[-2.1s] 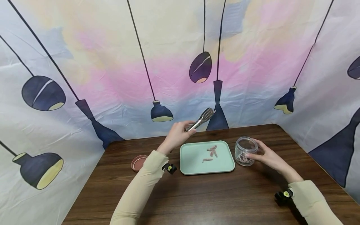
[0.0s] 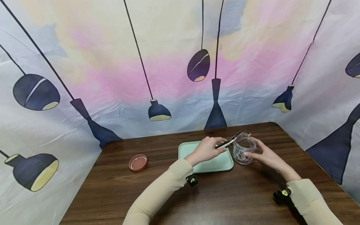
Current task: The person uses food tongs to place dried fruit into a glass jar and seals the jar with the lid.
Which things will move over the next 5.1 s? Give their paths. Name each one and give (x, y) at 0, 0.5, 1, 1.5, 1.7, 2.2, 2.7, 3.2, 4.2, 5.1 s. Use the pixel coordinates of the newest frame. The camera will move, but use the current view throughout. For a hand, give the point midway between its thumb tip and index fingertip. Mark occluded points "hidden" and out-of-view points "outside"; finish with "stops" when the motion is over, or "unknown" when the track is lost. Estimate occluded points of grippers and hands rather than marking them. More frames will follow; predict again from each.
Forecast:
metal food tongs: (232, 140) (232, 140) (229, 138) (223, 136) (221, 136) (212, 140) (199, 149) (197, 156) (195, 160) (196, 159)
left hand: (223, 146) (223, 146) (221, 144) (215, 141) (212, 141) (202, 145) (190, 153) (187, 159) (186, 163) (187, 163)

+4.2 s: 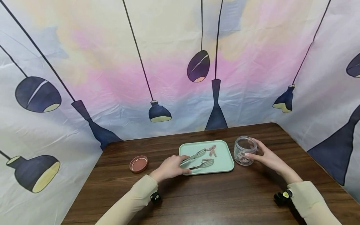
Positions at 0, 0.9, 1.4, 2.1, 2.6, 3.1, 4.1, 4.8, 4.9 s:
metal food tongs: (195, 161) (196, 160) (196, 159) (187, 144) (175, 130) (174, 122) (207, 112) (229, 115) (232, 117)
pink dried fruit strip: (206, 159) (206, 158) (206, 158) hidden hidden hidden (217, 110) (240, 114) (242, 117)
left hand: (187, 164) (187, 164) (187, 163) (178, 149) (167, 136) (166, 128) (199, 119) (220, 121) (222, 123)

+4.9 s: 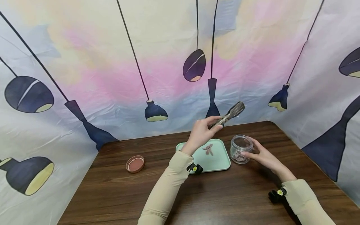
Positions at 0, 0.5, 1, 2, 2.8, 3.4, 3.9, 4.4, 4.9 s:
metal food tongs: (228, 116) (232, 128) (231, 137) (230, 141) (228, 141) (217, 139) (205, 142) (198, 144) (196, 148)
pink dried fruit strip: (238, 116) (240, 130) (241, 138) hidden hidden hidden hidden hidden hidden
left hand: (219, 122) (223, 134) (222, 142) (221, 145) (218, 144) (208, 144) (196, 145) (189, 147) (187, 151)

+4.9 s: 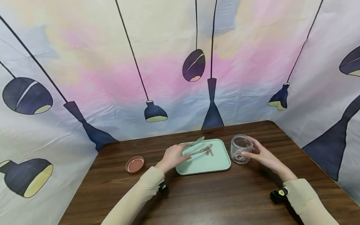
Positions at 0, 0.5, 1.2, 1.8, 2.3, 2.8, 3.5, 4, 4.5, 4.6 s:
metal food tongs: (196, 148) (196, 148) (195, 149) (193, 146) (197, 140) (205, 133) (223, 135) (227, 138) stops
pink dried fruit strip: hidden hidden (206, 145) (207, 140) (211, 133) (221, 125) (241, 128) (246, 133) stops
left hand: (187, 152) (185, 152) (187, 154) (185, 151) (188, 145) (196, 139) (213, 140) (217, 143) stops

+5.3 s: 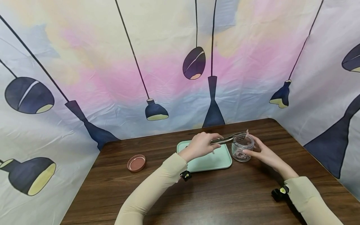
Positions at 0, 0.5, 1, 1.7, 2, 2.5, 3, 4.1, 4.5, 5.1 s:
metal food tongs: (228, 138) (228, 139) (227, 140) (227, 140) (220, 139) (206, 139) (199, 145) (197, 147) (198, 147) (196, 150)

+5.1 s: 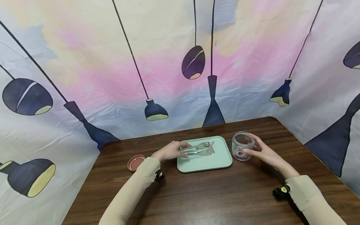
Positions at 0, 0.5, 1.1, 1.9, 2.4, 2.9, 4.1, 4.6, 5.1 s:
metal food tongs: (196, 149) (197, 151) (195, 151) (190, 131) (197, 127) (215, 125) (225, 137) stops
pink dried fruit strip: (210, 146) (213, 151) (213, 150) (210, 126) (220, 121) (239, 123) (249, 136) (249, 136) hidden
left hand: (186, 152) (187, 154) (185, 153) (179, 134) (187, 129) (205, 128) (215, 139) stops

